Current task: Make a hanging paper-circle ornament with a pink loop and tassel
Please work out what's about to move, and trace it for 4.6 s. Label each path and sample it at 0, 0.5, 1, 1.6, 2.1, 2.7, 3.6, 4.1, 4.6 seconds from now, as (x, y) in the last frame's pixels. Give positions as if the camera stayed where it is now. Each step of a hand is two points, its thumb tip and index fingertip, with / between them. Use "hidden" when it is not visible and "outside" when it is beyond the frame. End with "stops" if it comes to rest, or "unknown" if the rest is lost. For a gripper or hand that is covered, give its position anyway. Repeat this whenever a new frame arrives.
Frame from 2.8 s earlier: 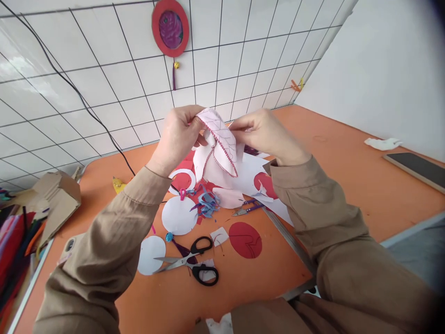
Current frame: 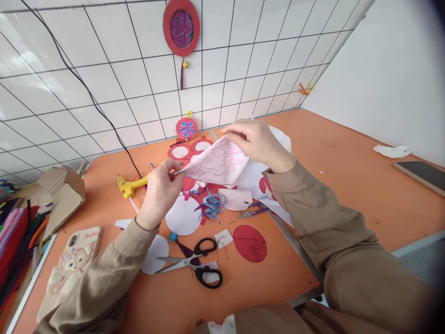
pink patterned cloth with red stitched edge: (219, 163) (221, 170) (219, 188) (220, 192) (220, 190) (209, 190) (200, 188) (212, 192) (213, 199)
left hand: (185, 173)/(182, 177) (190, 172)/(188, 175) (187, 183)/(189, 181) (200, 193)/(186, 201) (204, 191)/(194, 200) (189, 170)/(189, 174) (192, 178)/(188, 162) (196, 182)/(197, 171) (191, 190)/(192, 186)
right hand: (227, 136)/(221, 138) (227, 151)/(227, 153) (242, 184)/(240, 189) (220, 170)/(220, 174) (211, 156)/(204, 160) (217, 179)/(218, 180) (205, 193)/(217, 195) (232, 184)/(239, 193) (226, 196)/(230, 197)

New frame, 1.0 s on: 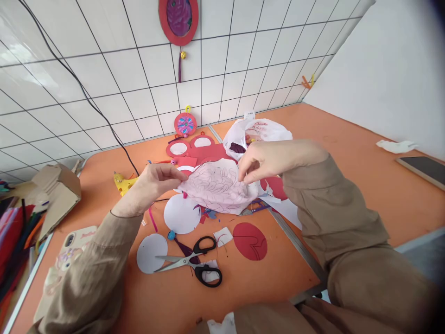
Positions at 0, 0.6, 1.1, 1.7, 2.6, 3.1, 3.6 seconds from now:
pink patterned cloth with red stitched edge: (219, 186) (220, 190) (220, 188) (209, 189) (199, 186) (211, 190) (212, 197)
left hand: (185, 181)/(187, 179) (199, 191)/(185, 199) (203, 190)/(193, 199) (188, 167)/(188, 172) (190, 176)/(186, 159) (194, 180)/(196, 168) (189, 189)/(190, 185)
right hand: (243, 181)/(240, 187) (220, 167)/(220, 172) (210, 153)/(203, 157) (216, 177)/(217, 178) (205, 191)/(217, 193) (232, 182)/(239, 191) (226, 194)/(230, 195)

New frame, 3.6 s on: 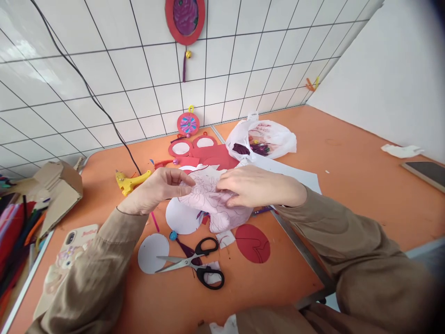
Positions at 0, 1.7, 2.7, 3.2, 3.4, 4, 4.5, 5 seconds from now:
pink patterned cloth with red stitched edge: (216, 198) (221, 193) (222, 195) (222, 196) (222, 195) (219, 196) (222, 190) (220, 188)
left hand: (193, 189)/(194, 185) (203, 193)/(195, 169) (197, 188)/(196, 173) unknown
right hand: (230, 195)/(234, 196) (221, 159)/(223, 165) (218, 168)/(226, 171) (220, 167)/(233, 174) (218, 169)/(229, 176) (216, 170)/(224, 175) (224, 162)/(225, 170) (220, 162)/(228, 167)

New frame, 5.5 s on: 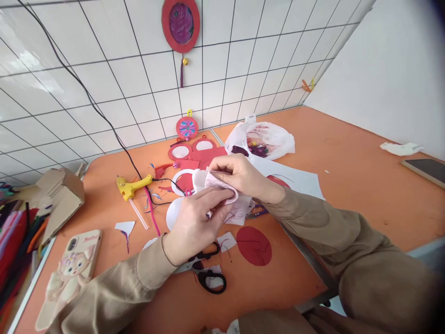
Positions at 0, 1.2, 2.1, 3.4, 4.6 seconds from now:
pink patterned cloth with red stitched edge: (224, 193) (219, 205) (218, 202) (233, 216) (226, 201)
left hand: (230, 204)/(238, 199) (207, 184)/(196, 189) (198, 179)/(193, 183) (209, 204)/(212, 153) (206, 174)/(196, 192)
right hand: (210, 175)/(214, 181) (211, 185)/(210, 186) (234, 186)/(242, 197) unknown

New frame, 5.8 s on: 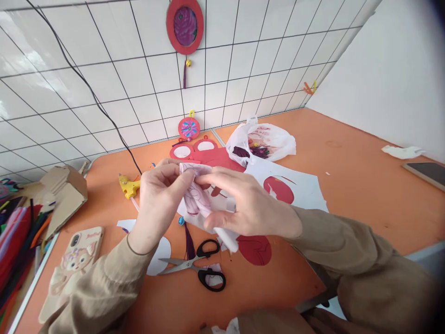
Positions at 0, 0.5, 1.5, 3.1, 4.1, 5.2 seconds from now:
pink patterned cloth with red stitched edge: (205, 199) (218, 205) (212, 204) (254, 144) hidden hidden
white paper circle with pink loop and tassel: (184, 209) (184, 209) (184, 209) (187, 210) (177, 197) (173, 203)
left hand: (194, 169)/(194, 185) (200, 165)/(210, 172) unknown
right hand: (201, 220)/(199, 188) (212, 181)/(215, 186) (215, 180)/(224, 188) (280, 111)/(280, 120) unknown

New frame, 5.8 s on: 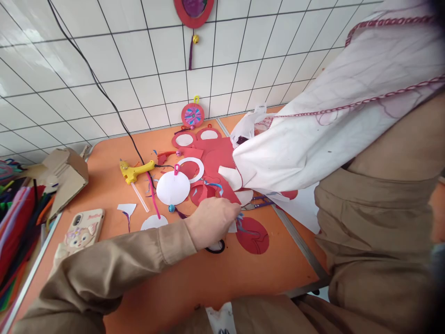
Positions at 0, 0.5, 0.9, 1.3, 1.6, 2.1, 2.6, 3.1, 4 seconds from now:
pink patterned cloth with red stitched edge: hidden hidden hidden (219, 170) (215, 185) (213, 187) (212, 191) (210, 193) (218, 191)

